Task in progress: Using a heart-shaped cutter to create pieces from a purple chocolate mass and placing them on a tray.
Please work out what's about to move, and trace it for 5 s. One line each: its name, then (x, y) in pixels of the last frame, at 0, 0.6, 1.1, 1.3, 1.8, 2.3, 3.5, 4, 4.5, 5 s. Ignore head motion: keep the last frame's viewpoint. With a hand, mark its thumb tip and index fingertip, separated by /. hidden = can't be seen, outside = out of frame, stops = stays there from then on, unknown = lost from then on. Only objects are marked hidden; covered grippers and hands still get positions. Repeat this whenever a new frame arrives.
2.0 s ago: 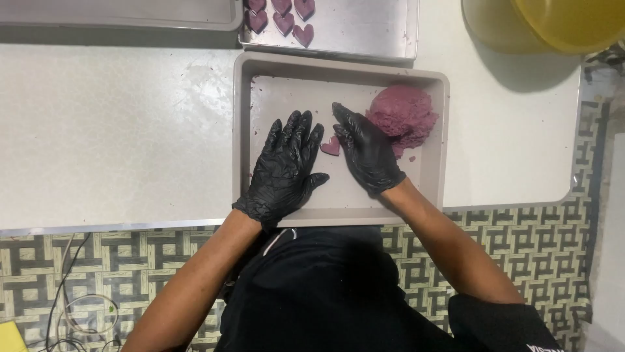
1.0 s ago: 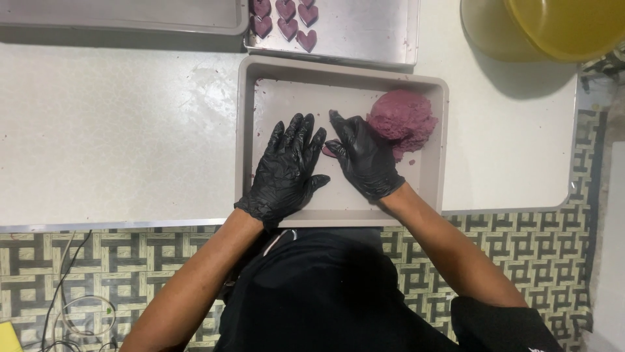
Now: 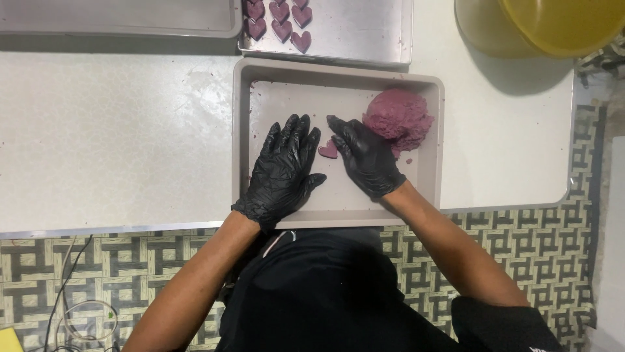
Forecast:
left hand: (328, 175)/(319, 130) (326, 172)/(321, 130) (320, 168)/(320, 134) (317, 166)/(322, 141) (326, 157)/(323, 134) (319, 152)/(321, 145) (325, 153)/(320, 150) (321, 150)/(320, 142) (328, 152)/(328, 120) (325, 145)/(322, 139)
right hand: (331, 139)/(328, 122) (330, 135)/(330, 116) (336, 134)/(334, 117) (335, 137)/(331, 120) (331, 163)/(328, 131) (329, 161)/(324, 136) (331, 160)/(325, 144) (335, 161)/(329, 143) (334, 162)/(326, 143) (334, 153)/(326, 133)

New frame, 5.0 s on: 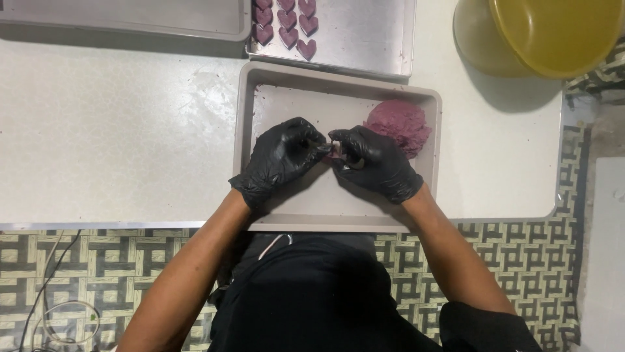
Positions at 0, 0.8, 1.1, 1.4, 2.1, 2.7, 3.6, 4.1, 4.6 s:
heart-shaped metal cutter: (333, 149) (305, 110) (306, 112) (305, 111) (306, 112) (319, 132) (320, 130) (325, 138) (340, 148)
purple chocolate heart: (334, 154) (328, 156) (328, 156) (328, 156) (325, 162) outside outside outside outside
left hand: (327, 150)/(324, 144) (299, 108)/(301, 124) (300, 107)/(300, 124) (301, 109)/(300, 123) (300, 110)/(302, 123) (320, 137)/(303, 137) (320, 132)/(303, 139) (324, 137)/(306, 140) (333, 154)/(323, 154)
right hand: (334, 158)/(327, 138) (323, 158)/(327, 134) (325, 161)/(326, 127) (329, 169)/(328, 127) (322, 168)/(316, 137) (334, 3)/outside outside (400, 18)/outside (373, 179)/(368, 171)

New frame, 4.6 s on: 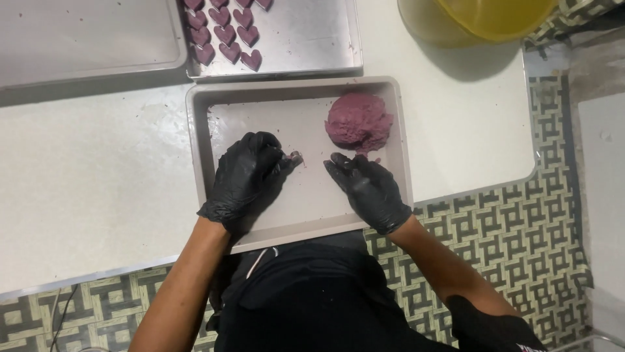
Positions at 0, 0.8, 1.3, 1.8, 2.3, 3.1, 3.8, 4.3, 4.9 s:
heart-shaped metal cutter: (296, 157) (301, 172) stops
small purple chocolate piece: hidden hidden hidden hidden hidden (366, 136) (309, 171) (300, 173) (299, 173)
left hand: (290, 165)/(280, 166) (296, 172)/(287, 172) (296, 174)/(291, 170) (297, 176)/(293, 171) (294, 173)/(290, 161) (304, 191)/(286, 172) (297, 186)/(286, 180) stops
right hand: (340, 179)/(333, 172) (349, 168)/(347, 162) (363, 162)/(364, 158) (364, 158)/(366, 160) (364, 139)/(371, 126) (362, 141)/(365, 135) (304, 174)/(306, 160) (300, 175)/(296, 168) (313, 173)/(308, 170)

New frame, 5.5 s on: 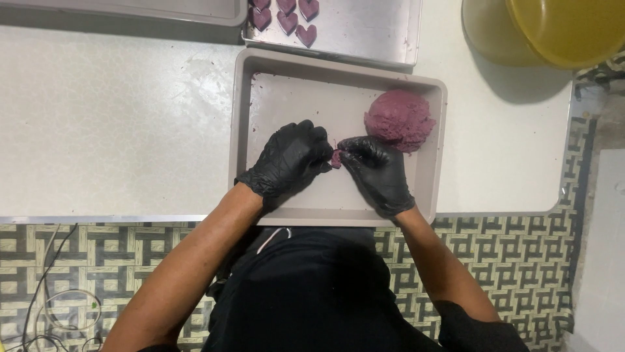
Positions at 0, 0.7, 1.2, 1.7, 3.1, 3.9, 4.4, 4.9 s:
left hand: (329, 169)/(322, 162) (329, 168)/(323, 159) (325, 170)/(319, 152) (338, 176)/(336, 160) (322, 179)/(316, 175) (319, 186)/(320, 160) (325, 194)/(326, 172) (321, 200)/(324, 177)
right hand: (338, 153)/(338, 145) (347, 166)/(351, 149) (343, 162)/(345, 159) (341, 169)/(340, 164) (338, 173)/(340, 151) (335, 172)/(335, 157) (326, 171)/(333, 159) (322, 173)/(331, 161)

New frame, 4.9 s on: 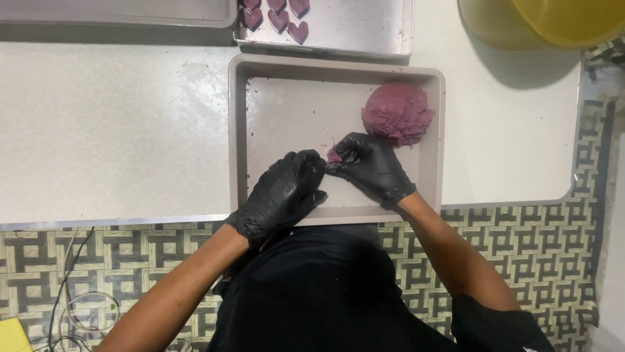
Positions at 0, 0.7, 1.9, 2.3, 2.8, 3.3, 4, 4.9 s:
left hand: (321, 197)/(323, 174) (341, 199)/(339, 152) (341, 196)/(332, 155) (342, 199)/(339, 152) (338, 200)/(341, 174) (332, 191)/(331, 172) (334, 202)/(329, 165) (347, 207)/(312, 157)
right hand: (320, 170)/(329, 157) (334, 171)/(331, 152) (382, 132)/(378, 127) (394, 118)/(400, 116) (351, 156)/(339, 147) (386, 138)/(385, 132) (338, 147)/(341, 138) (327, 148)/(329, 147)

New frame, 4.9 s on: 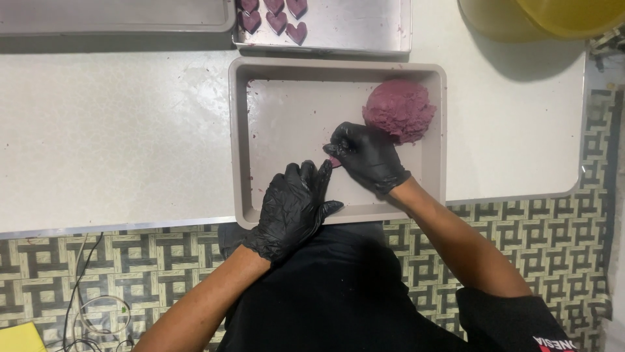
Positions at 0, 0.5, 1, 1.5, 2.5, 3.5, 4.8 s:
left hand: (351, 206)/(315, 158) (353, 205)/(314, 156) (354, 204)/(316, 157) (333, 195)/(324, 162) (321, 181)/(320, 172) (326, 179)/(323, 167) (321, 180)/(322, 161)
right hand: (329, 148)/(331, 147) (332, 138)/(322, 139) (349, 158)/(334, 147) (343, 169)/(340, 159) (327, 169)/(332, 159) (333, 163)/(338, 161) (336, 176)/(330, 135)

